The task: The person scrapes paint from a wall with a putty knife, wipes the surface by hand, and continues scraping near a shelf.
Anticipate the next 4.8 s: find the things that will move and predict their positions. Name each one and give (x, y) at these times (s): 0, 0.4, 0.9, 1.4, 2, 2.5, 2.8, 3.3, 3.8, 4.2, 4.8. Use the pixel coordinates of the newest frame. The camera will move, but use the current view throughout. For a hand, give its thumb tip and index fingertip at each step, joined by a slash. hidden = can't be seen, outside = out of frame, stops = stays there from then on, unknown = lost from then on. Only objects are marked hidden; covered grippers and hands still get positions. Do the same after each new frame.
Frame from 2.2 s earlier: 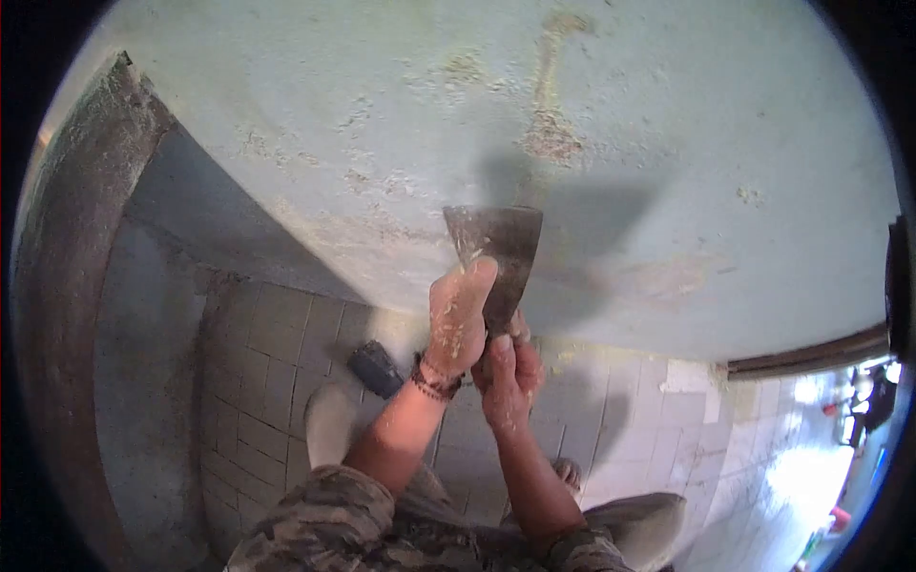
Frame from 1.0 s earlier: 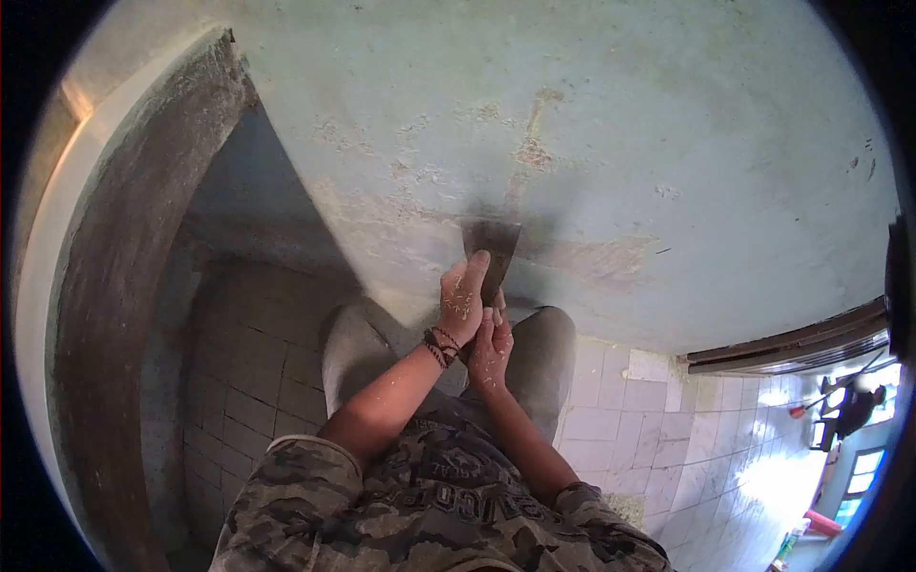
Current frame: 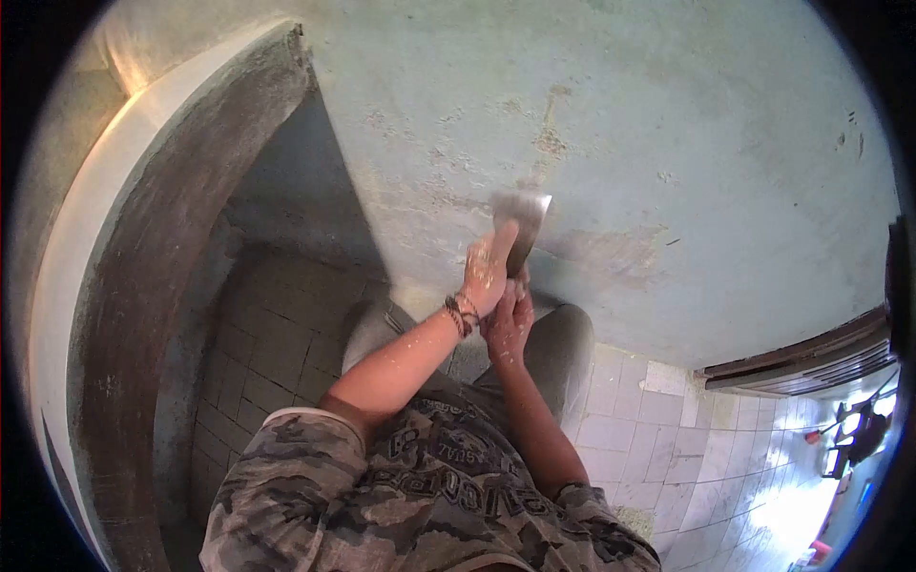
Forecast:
metal putty knife: (520, 246) (505, 251) (505, 237) (514, 254) (517, 215) (497, 254) (496, 249) (488, 239) (482, 242) (476, 223) (478, 235)
left hand: (512, 224)/(517, 251) (497, 224)/(505, 253) (495, 217)/(501, 249) (507, 228)/(509, 254) (504, 200)/(510, 240) (486, 226)/(496, 257) (484, 227)/(495, 258) (476, 219)/(488, 256) (473, 217)/(481, 253) (467, 213)/(473, 245) (468, 214)/(470, 233)
right hand: (507, 282)/(505, 268) (496, 281)/(501, 262) (494, 278)/(490, 263) (501, 284)/(502, 264) (497, 263)/(500, 248) (491, 284)/(488, 278) (491, 282)/(486, 280) (467, 288)/(475, 276) (469, 280)/(469, 276) (461, 267)/(460, 256) (463, 273)/(473, 255)

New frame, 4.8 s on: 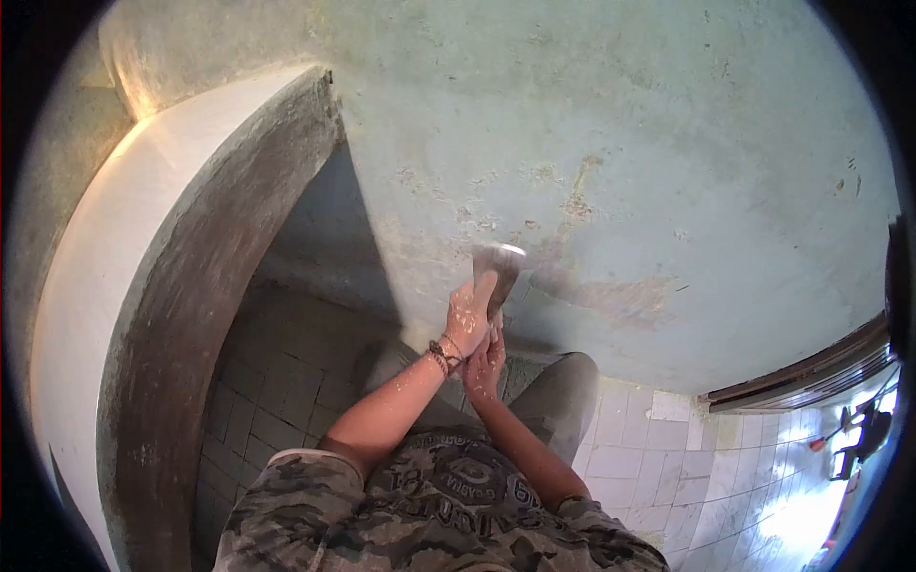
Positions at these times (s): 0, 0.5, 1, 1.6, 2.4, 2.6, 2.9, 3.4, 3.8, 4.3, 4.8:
metal putty knife: (499, 289) (500, 273) (490, 293) (491, 296) (506, 283) (505, 292) (504, 294) (507, 291) (510, 298) (548, 290) (528, 285)
left hand: (492, 272)/(492, 288) (491, 269)/(494, 285) (485, 279)/(488, 301) (484, 277)/(490, 308) (495, 265)/(499, 297) (497, 267)/(500, 302) (494, 270)/(501, 302) (499, 272)/(506, 304) (498, 271)/(514, 293) (526, 271)/(551, 278) (507, 264)/(535, 277)
right hand: (485, 326)/(493, 306) (482, 318)/(491, 297) (475, 329)/(477, 314) (479, 324)/(462, 328) (481, 321)/(476, 312) (478, 327)/(483, 313) (488, 321)/(479, 316) (496, 325)/(476, 330) (510, 331)/(504, 334) (580, 329)/(581, 309) (569, 316)/(568, 299)

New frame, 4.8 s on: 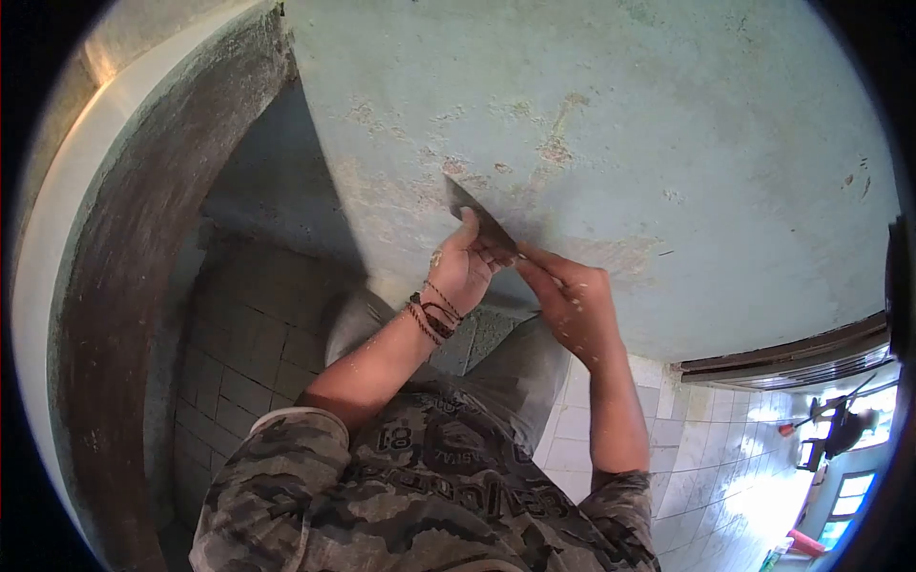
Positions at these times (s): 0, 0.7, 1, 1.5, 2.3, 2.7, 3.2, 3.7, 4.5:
metal putty knife: (497, 236) (492, 236) (479, 241) (483, 230) (510, 226) (500, 220) (443, 211) (410, 212) (414, 216)
left hand: (475, 212)/(506, 228) (463, 211)/(490, 232) (452, 209)/(481, 232) (452, 205)/(483, 225) (468, 200)/(493, 226) (468, 199)/(503, 220) (419, 190)/(458, 192) (393, 186)/(429, 192) (395, 188)/(426, 195)
right hand: (541, 273)/(541, 254) (518, 275)/(519, 254) (507, 277)/(508, 258) (508, 276)/(510, 254) (530, 256)/(532, 240) (525, 251)/(527, 234) (471, 242)/(473, 224) (440, 247)/(444, 226) (434, 249)/(436, 230)

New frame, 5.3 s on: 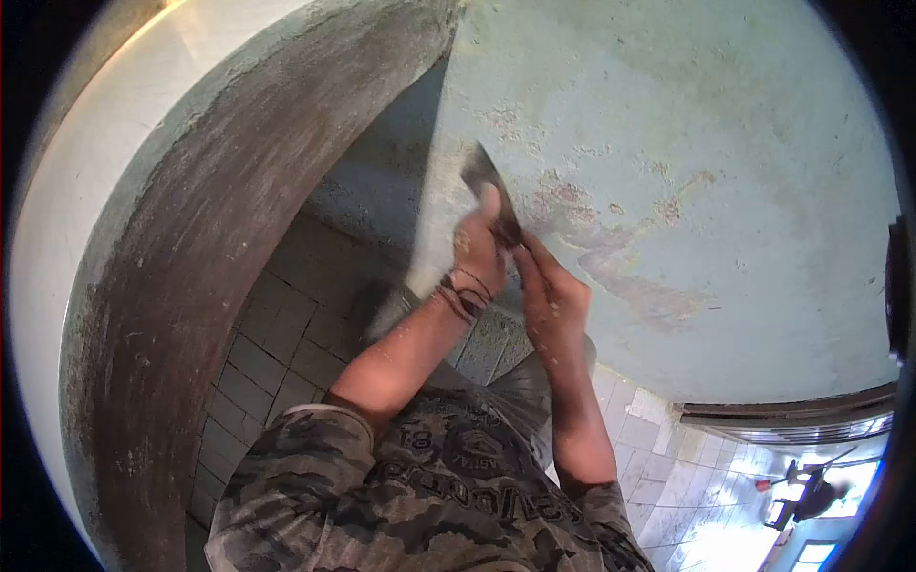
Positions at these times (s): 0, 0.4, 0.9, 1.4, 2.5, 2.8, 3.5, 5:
metal putty knife: (505, 216) (456, 185) (475, 210) (462, 169) (452, 182) (464, 162) (469, 141) (465, 156)
left hand: (473, 182)/(502, 185) (447, 147)/(478, 153) (463, 182)/(472, 190) (449, 158)/(460, 169) (445, 173)/(446, 181) (456, 181)/(455, 176) (457, 138)/(466, 156) (465, 134)/(470, 162)
right hand: (515, 255)/(522, 233) (473, 235)/(479, 204) (474, 258)/(489, 233) (436, 221)/(419, 220) (426, 221)/(428, 207) (425, 220)/(424, 208) (433, 198)/(435, 175) (426, 208)/(435, 189)

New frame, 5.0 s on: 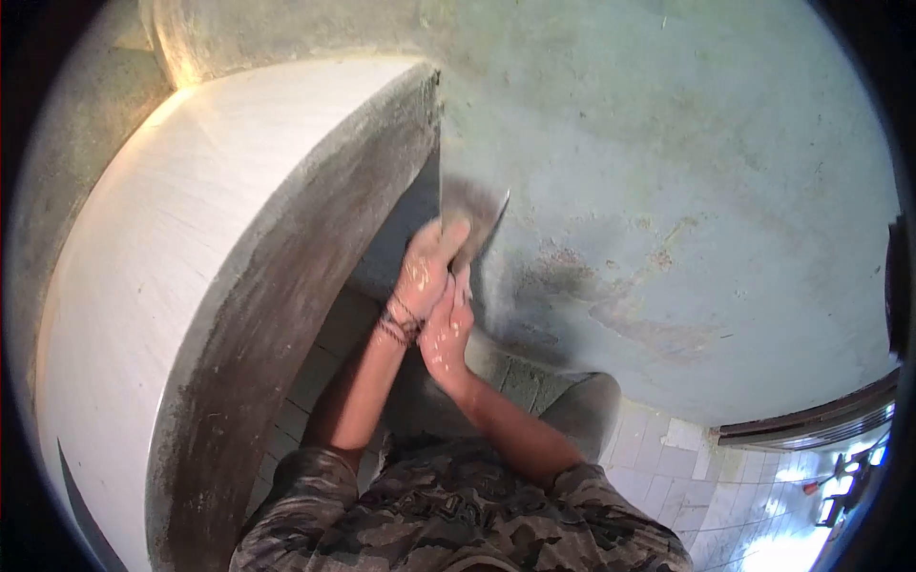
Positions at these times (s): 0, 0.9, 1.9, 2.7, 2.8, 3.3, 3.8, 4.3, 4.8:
metal putty knife: (469, 235) (469, 263) (470, 256) (471, 254) (468, 244) (468, 265) (460, 262) (465, 221) (474, 232)
left hand: (464, 220)/(473, 240) (467, 249)/(476, 265) (465, 242)/(472, 255) (468, 231)/(476, 249) (465, 229)/(472, 251) (459, 252)/(472, 271) (452, 242)/(464, 261) (453, 202)/(465, 224) (468, 214)/(478, 239)
right hand: (440, 284)/(448, 263) (452, 302)/(452, 287) (446, 298)/(450, 281) (452, 296)/(454, 278) (446, 290)/(450, 270) (458, 302)/(438, 303) (452, 295)/(431, 292) (449, 271)/(429, 277) (461, 274)/(443, 261)

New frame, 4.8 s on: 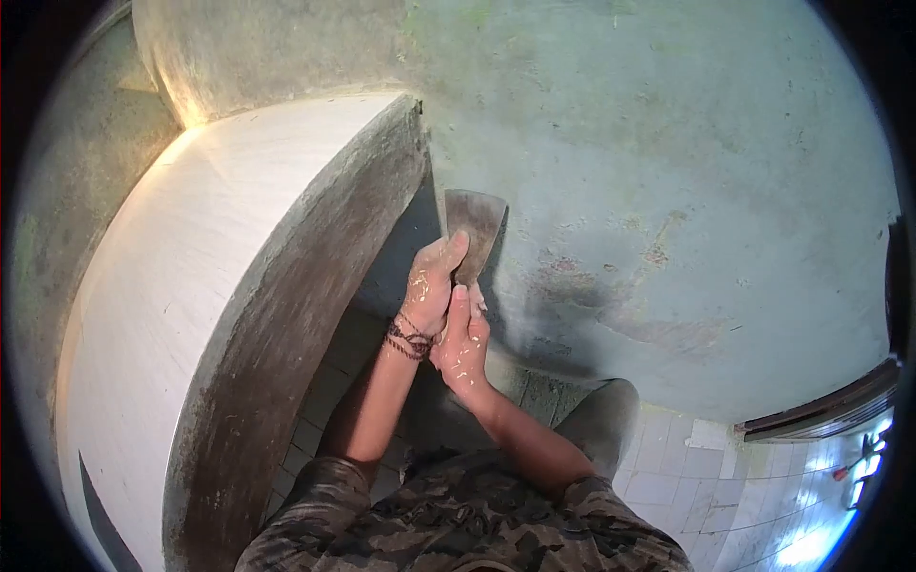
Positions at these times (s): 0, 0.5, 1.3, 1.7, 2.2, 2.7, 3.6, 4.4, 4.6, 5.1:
metal putty knife: (471, 249) (464, 226) (511, 299) (493, 291) (486, 282) (481, 249) (471, 279) (464, 245) (467, 267) (459, 235)
left hand: (462, 231)/(476, 254) (450, 210)/(466, 236) (483, 289)/(498, 300) (485, 284)/(493, 301) (481, 280)/(482, 287) (469, 251)/(475, 272) (463, 263)/(472, 283) (454, 235)/(469, 250) (456, 246)/(472, 262) (450, 223)/(463, 252)
right hand: (462, 289)/(446, 278) (448, 278)/(437, 272) (516, 343)/(504, 333) (489, 330)/(469, 339) (481, 317)/(466, 321) (475, 301)/(456, 305) (463, 316)/(444, 320) (455, 298)/(433, 301) (457, 306)/(438, 309) (453, 291)/(434, 303)

